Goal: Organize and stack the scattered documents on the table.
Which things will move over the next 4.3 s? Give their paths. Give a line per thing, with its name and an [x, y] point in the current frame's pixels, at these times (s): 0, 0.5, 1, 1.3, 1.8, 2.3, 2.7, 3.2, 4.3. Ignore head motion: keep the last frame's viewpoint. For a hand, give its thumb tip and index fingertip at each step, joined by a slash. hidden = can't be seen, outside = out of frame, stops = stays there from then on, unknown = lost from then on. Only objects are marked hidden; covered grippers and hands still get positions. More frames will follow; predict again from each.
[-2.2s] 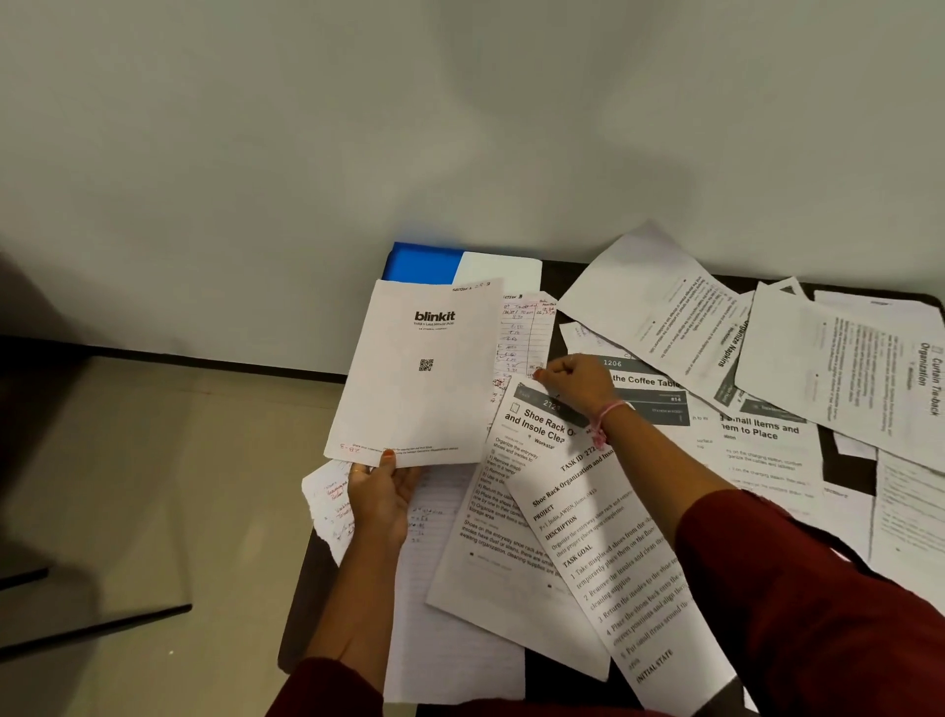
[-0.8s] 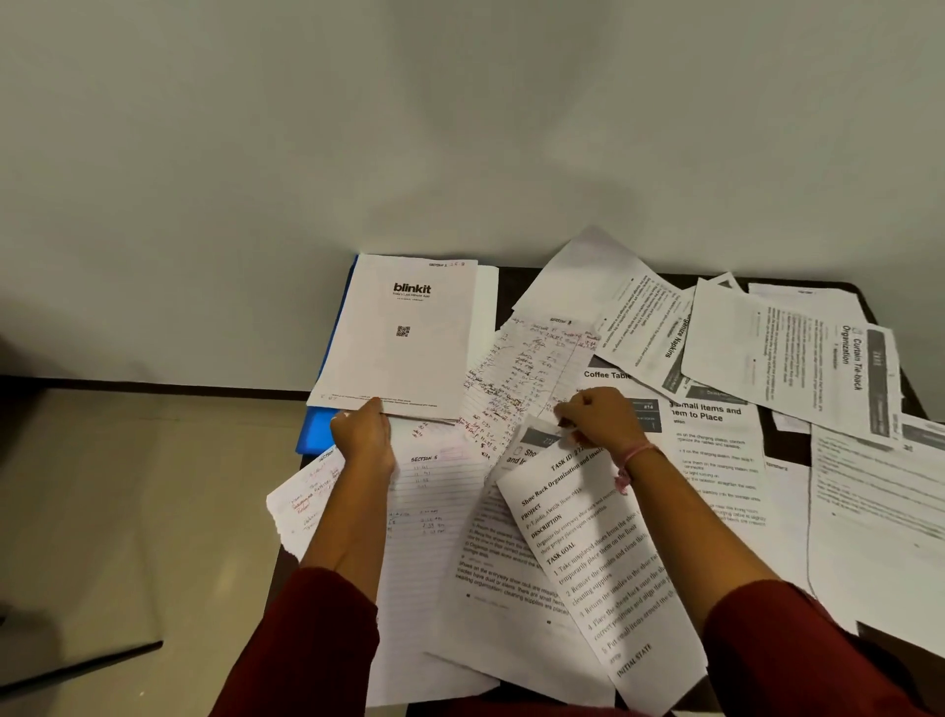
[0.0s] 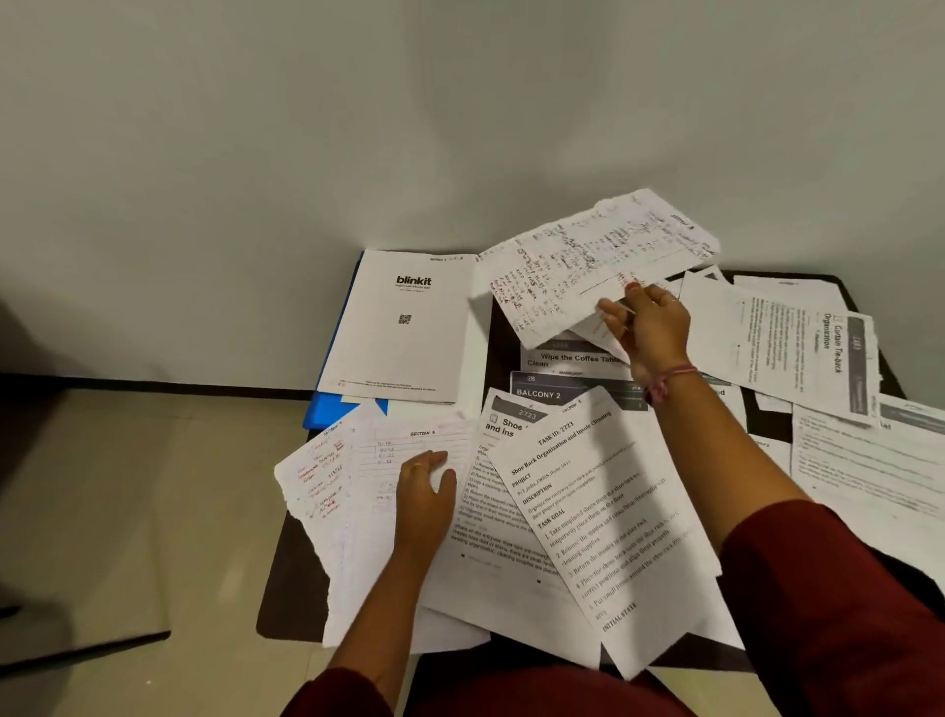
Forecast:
sheet with dense red handwriting: [594, 266] [545, 353] stops
Task ID 2723 printed sheet: [608, 525] [608, 525] [597, 521] [594, 524] [701, 548] [702, 556] [710, 541] [608, 521] [595, 525]
Shoe Rack sheet with dark header: [499, 532] [499, 532] [499, 532] [506, 541] [543, 527] [549, 522] [548, 512] [506, 458] [513, 460]
WS 14 Balcony sheet: [569, 392] [569, 392] [569, 392] [569, 392] [569, 392] [569, 392] [569, 392] [569, 392] [666, 472]
left hand: [448, 471]/[443, 456] [472, 495]/[471, 476] [486, 486]/[460, 462] [476, 487]/[481, 499] [478, 502]/[488, 507] [479, 502]/[488, 498] [486, 503]/[475, 486] [542, 491]/[526, 489] [517, 514]/[514, 511]
right hand: [629, 285]/[633, 291] [582, 363]/[577, 365] [614, 449]/[649, 433] [628, 468]/[652, 454] [743, 500]/[745, 502] [750, 515]/[745, 512] [758, 510]/[775, 510] [666, 484]/[675, 490] [688, 475]/[686, 481]

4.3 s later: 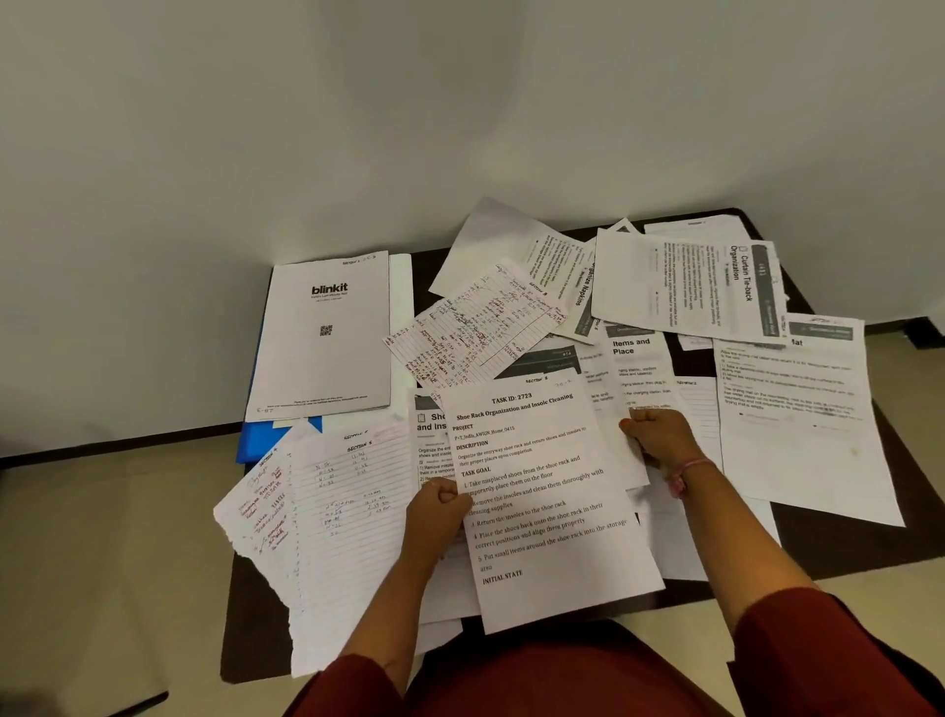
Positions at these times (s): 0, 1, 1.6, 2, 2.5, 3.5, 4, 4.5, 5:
Task ID 2723 printed sheet: [543, 495] [537, 489] [541, 490] [507, 478] stops
WS 14 Balcony sheet: [605, 429] [604, 435] [745, 365] [633, 423] [583, 459] [587, 471] [581, 471] [582, 471] [600, 465]
Charging Small Items sheet: [644, 377] [644, 377] [644, 377] [644, 377] [644, 377] [644, 377] [686, 445] [703, 444] [736, 418]
left hand: [465, 502]/[460, 501] [465, 493]/[454, 504] [480, 448]/[467, 478] [531, 374]/[551, 397] [515, 445]/[516, 438] [517, 453]/[517, 443] [519, 451]/[520, 443] [520, 452]/[523, 450] [539, 442]/[537, 431]
right hand: [623, 428]/[623, 434] [636, 402]/[640, 403] [818, 332]/[820, 327] [679, 380]/[672, 378] [642, 385]/[636, 404] [661, 430]/[658, 438] [680, 417]/[686, 402] [761, 448]/[753, 434] [785, 440]/[799, 431]

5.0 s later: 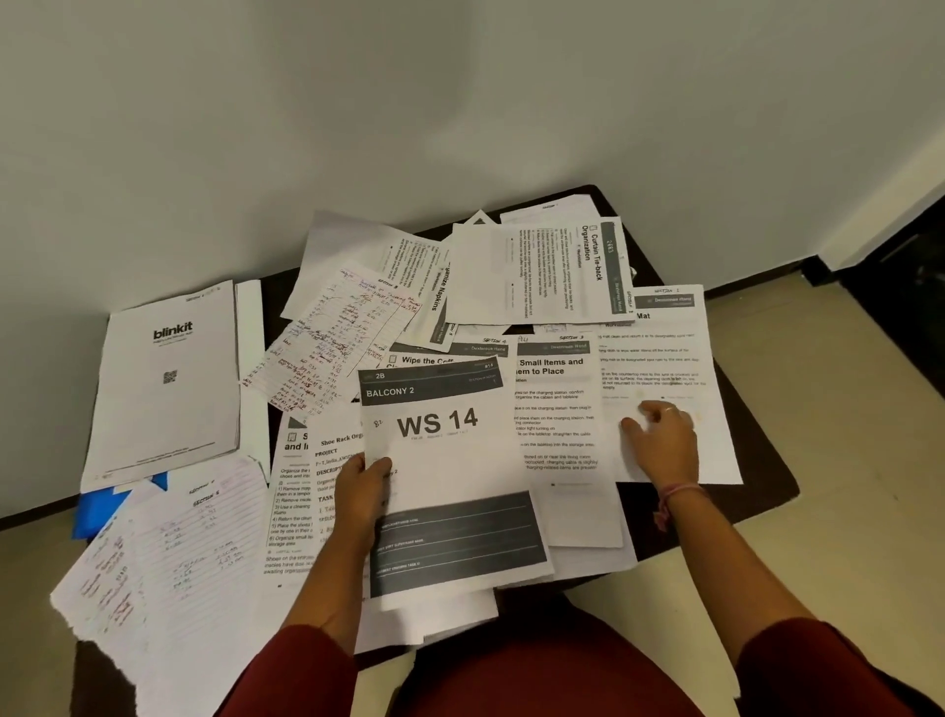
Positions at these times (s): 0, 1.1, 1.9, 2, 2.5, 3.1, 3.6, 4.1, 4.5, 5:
WS 14 Balcony sheet: [450, 476] [536, 439] [513, 431] [515, 430] [507, 426] [522, 434] [524, 485] [524, 474] [515, 463] [503, 457]
Curtain Tie-back sheet: [540, 272] [540, 272] [538, 269] [536, 268] [570, 246] [545, 260] [529, 327] hidden hidden hidden
left hand: [387, 463]/[387, 451] [477, 422]/[473, 411] [448, 419]/[445, 413] [447, 417]/[444, 412] [440, 410]/[440, 403] [438, 403]/[439, 405] [440, 438]/[441, 445] [442, 421]/[441, 424] [433, 430]/[438, 432] [424, 420]/[429, 421]
right hand: [626, 420]/[642, 407] [638, 434]/[648, 427] [610, 304]/[608, 313] [606, 298]/[607, 305] [676, 233]/[673, 230] [642, 258]/[622, 251] [616, 325]/[595, 320] [587, 362]/[566, 362] [584, 348]/[566, 371] [568, 380]/[557, 373]

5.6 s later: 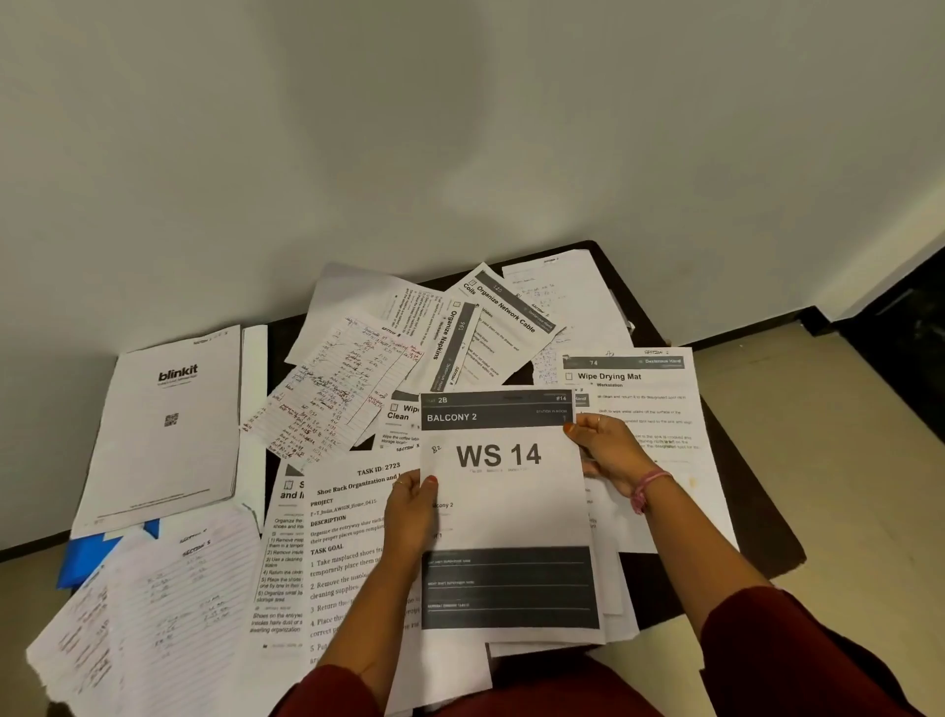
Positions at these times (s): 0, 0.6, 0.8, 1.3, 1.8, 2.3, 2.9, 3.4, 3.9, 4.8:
WS 14 Balcony sheet: [505, 512] [505, 539] [498, 546] [498, 543] [454, 517] [427, 543] [421, 579] [429, 583] [415, 588] [406, 560]
Charging Small Items sheet: [602, 540] [602, 540] [585, 464] [584, 483] [591, 453] [485, 567] [449, 630] hidden hidden hidden
Wipe the Coffee Table sheet: [399, 421] [399, 421] [399, 421] [399, 421] [399, 421] [399, 421] [399, 421] [399, 421] [399, 421] [536, 445]
left hand: [431, 477]/[438, 475] [436, 512]/[438, 507] [431, 519]/[435, 516] [423, 521]/[437, 521] [380, 509]/[389, 499] [349, 535]/[357, 526] [341, 560]/[357, 553] [350, 566]/[369, 568] [334, 556]/[345, 544] [327, 545]/[339, 532]
right hand: [566, 428]/[556, 429] [566, 453]/[559, 452] [591, 438]/[598, 428] [599, 415]/[591, 426] [662, 351]/[653, 354] [527, 436]/[518, 439] [497, 501]/[486, 511] [479, 512]/[469, 519] [503, 485]/[504, 483] [605, 415]/[601, 414]

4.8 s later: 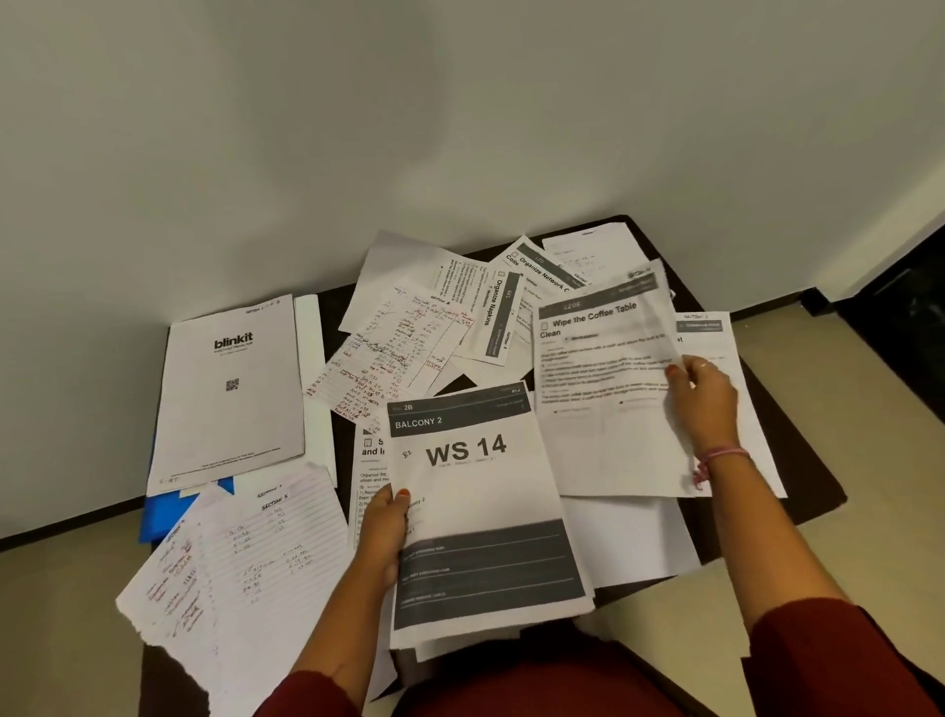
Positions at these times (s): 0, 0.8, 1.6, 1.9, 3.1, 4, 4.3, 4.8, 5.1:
WS 14 Balcony sheet: [480, 507] [563, 477] [603, 478] [614, 472] [619, 341] [527, 465] [522, 479] [504, 483] [501, 486]
Wipe the Coffee Table sheet: [620, 387] [663, 423] hidden hidden hidden hidden hidden hidden hidden
left hand: [406, 494]/[414, 482] [487, 463]/[492, 459] [523, 467]/[540, 475] [556, 464]/[549, 451] [571, 376]/[563, 355] [470, 454]/[468, 456] [454, 442]/[457, 439] [440, 439]/[443, 436] [435, 445]/[437, 443]
right hand: [674, 364]/[667, 365] [650, 417]/[636, 403] [670, 411]/[643, 417] [650, 439]/[635, 427] [663, 337]/[664, 327] [576, 421]/[566, 415] [572, 439]/[561, 433] [566, 405]/[559, 407] [513, 340]/[513, 349]

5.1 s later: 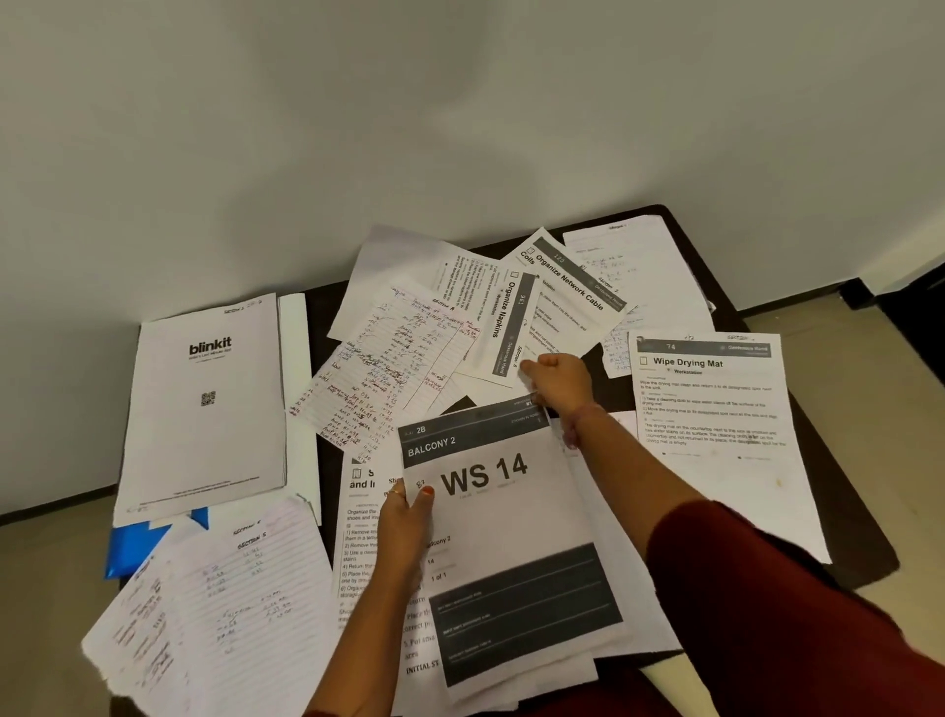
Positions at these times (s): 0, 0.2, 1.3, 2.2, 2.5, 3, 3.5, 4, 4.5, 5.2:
WS 14 Balcony sheet: [502, 535] [501, 536] [492, 550] [472, 607] [469, 606] [472, 581] [452, 526] [429, 431] [431, 431] [339, 377]
Organize Napkins sheet: [439, 285] [437, 281] [606, 275] [467, 420] [461, 421] hidden hidden hidden hidden hidden
left hand: [428, 485]/[432, 480] [426, 482]/[426, 474] [398, 483]/[401, 466] [391, 534]/[399, 522] [392, 531]/[399, 523] [389, 524]/[397, 513] [393, 516]/[378, 497] [362, 472]/[345, 445] [367, 482]/[356, 468] [284, 453]/[268, 432]
right hand: [523, 364]/[522, 375] [490, 343]/[503, 347] [752, 212]/[738, 196] [536, 451]/[520, 452] [526, 453]/[513, 451] [536, 525]/[532, 531] [534, 452]/[522, 432] [513, 390]/[512, 365] [512, 427]/[517, 388] [444, 380]/[437, 365]

